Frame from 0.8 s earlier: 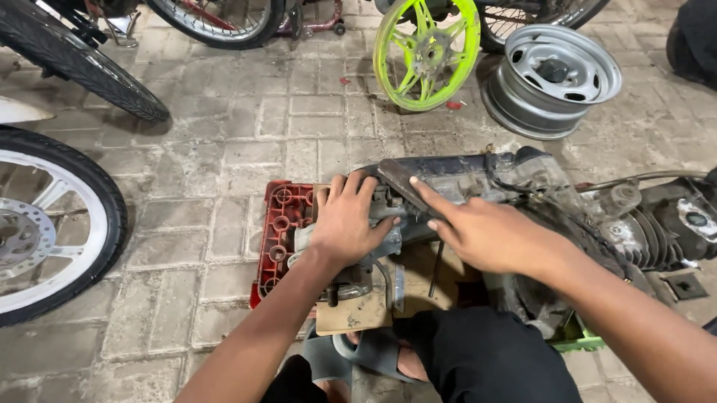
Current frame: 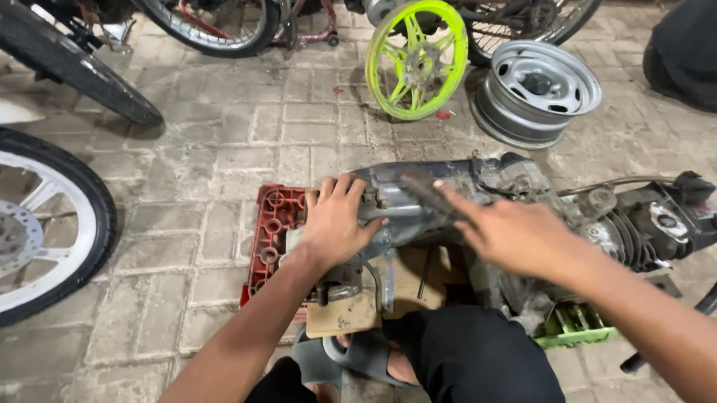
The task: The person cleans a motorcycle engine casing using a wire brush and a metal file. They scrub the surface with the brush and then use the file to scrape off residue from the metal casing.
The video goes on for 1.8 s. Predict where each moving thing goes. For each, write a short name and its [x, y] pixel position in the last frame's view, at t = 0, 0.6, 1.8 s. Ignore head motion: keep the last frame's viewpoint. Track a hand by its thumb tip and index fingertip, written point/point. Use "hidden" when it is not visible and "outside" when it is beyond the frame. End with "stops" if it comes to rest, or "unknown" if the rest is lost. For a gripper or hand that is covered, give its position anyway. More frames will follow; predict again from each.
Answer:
wire brush with dark wooden handle: [428, 195] [429, 207] [384, 165]
right hand: [462, 227]/[446, 194] [467, 238]/[445, 207] [407, 196]/[396, 163]

